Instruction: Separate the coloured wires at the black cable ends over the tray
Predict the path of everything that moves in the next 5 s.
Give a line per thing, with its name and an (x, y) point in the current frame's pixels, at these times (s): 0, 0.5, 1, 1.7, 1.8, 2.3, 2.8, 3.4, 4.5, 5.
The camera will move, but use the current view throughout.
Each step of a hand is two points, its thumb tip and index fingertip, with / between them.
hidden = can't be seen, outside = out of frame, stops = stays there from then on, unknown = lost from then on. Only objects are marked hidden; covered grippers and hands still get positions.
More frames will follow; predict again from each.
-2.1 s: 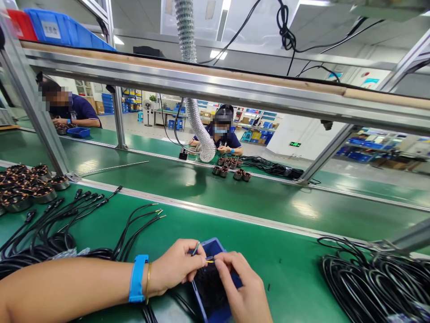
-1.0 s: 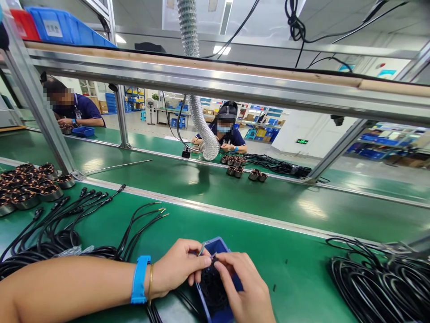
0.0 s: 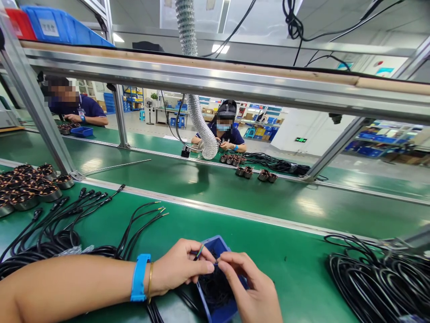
black cable bunch with coloured wire ends: (195, 260) (194, 259) (194, 262) (186, 273) (190, 267) (192, 263) stops
left hand: (217, 268)/(212, 267) (216, 266)/(209, 268) (213, 273)/(205, 259) (221, 263)/(214, 266) (219, 249)/(210, 256) (216, 261)/(213, 256) (216, 267)/(213, 265) (219, 265)/(214, 263) (216, 266)/(214, 265) (217, 262)/(212, 259)
right hand: (222, 263)/(219, 262) (225, 266)/(220, 259) (217, 268)/(212, 263) (216, 276)/(208, 278) (217, 279)/(208, 277) (216, 264)/(206, 261) (231, 262)/(222, 256) (232, 260)/(222, 258) (231, 265)/(223, 263) (226, 262)/(222, 244)

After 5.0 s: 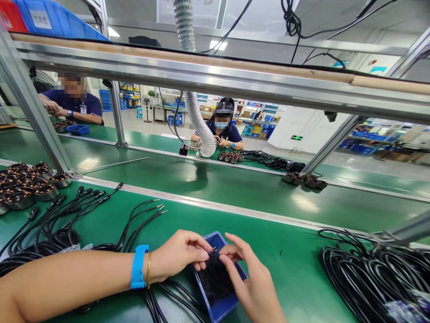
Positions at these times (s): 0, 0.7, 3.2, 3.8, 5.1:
black cable bunch with coloured wire ends: (126, 233) (126, 233) (154, 227) (200, 265) (189, 268)
left hand: (216, 257)/(211, 254) (216, 267)/(216, 265) (185, 211)/(180, 213) (221, 249)/(212, 251) (216, 258)/(207, 256)
right hand: (224, 256)/(221, 239) (232, 257)/(226, 246) (213, 268)/(208, 260) (211, 266)/(200, 264) (231, 256)/(224, 238)

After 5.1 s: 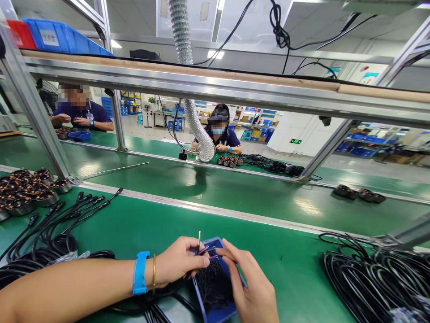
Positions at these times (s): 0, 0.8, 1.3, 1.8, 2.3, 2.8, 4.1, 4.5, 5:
black cable bunch with coloured wire ends: (187, 273) (185, 275) (184, 278) (182, 276) (182, 275) (182, 277) (182, 264) (186, 272) (181, 270)
left hand: (214, 263)/(206, 261) (216, 266)/(206, 262) (214, 267)/(205, 268) (211, 259)/(207, 259) (209, 260)/(201, 261) (211, 264)/(203, 264) (202, 252)/(200, 248) (208, 280)/(211, 265) (215, 260)/(206, 271)
right hand: (229, 261)/(222, 243) (226, 261)/(220, 242) (235, 272)/(216, 258) (209, 265)/(207, 260) (218, 262)/(216, 265) (222, 257)/(222, 263) (223, 277)/(220, 300) (206, 278)/(199, 287) (213, 269)/(203, 274)

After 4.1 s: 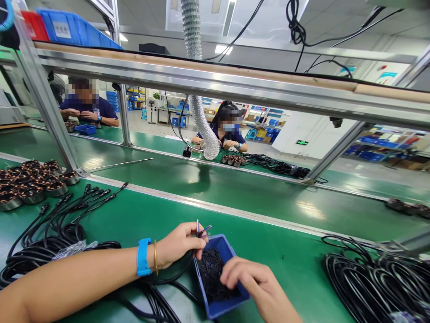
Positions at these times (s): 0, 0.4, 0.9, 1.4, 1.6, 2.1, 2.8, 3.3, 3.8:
black cable bunch with coloured wire ends: (187, 257) (191, 265) (187, 263) (187, 256) stops
left hand: (207, 247)/(205, 243) (213, 274)/(215, 260) (220, 255)/(210, 265) (211, 259)/(206, 258) (210, 257)/(206, 257) (207, 257)/(205, 257) (212, 265)/(208, 265) (215, 256)/(205, 256) (216, 258)/(205, 256)
right hand: (228, 272)/(224, 293) (209, 273)/(202, 280) (216, 264)/(206, 269) (221, 261)/(221, 254) (225, 264)/(225, 255) (229, 267)/(228, 266) (223, 268)/(222, 268) (226, 257)/(216, 247) (223, 258)/(218, 254)

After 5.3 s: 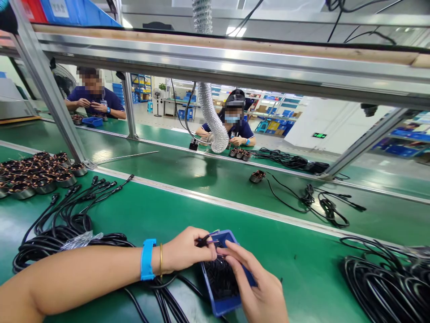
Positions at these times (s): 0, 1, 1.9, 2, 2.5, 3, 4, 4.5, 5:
left hand: (219, 257)/(213, 256) (222, 267)/(205, 250) (220, 247)/(213, 252) (220, 246)/(212, 252) (228, 255)/(215, 255) (227, 257)/(216, 256) (224, 253)/(215, 256) stops
right hand: (232, 259)/(224, 245) (218, 257)/(215, 256) (217, 268)/(210, 273) (217, 261)/(209, 263) (231, 252)/(226, 249) (225, 254)/(220, 252) (223, 252)/(218, 247) (228, 250)/(221, 245) (224, 250)/(219, 245)

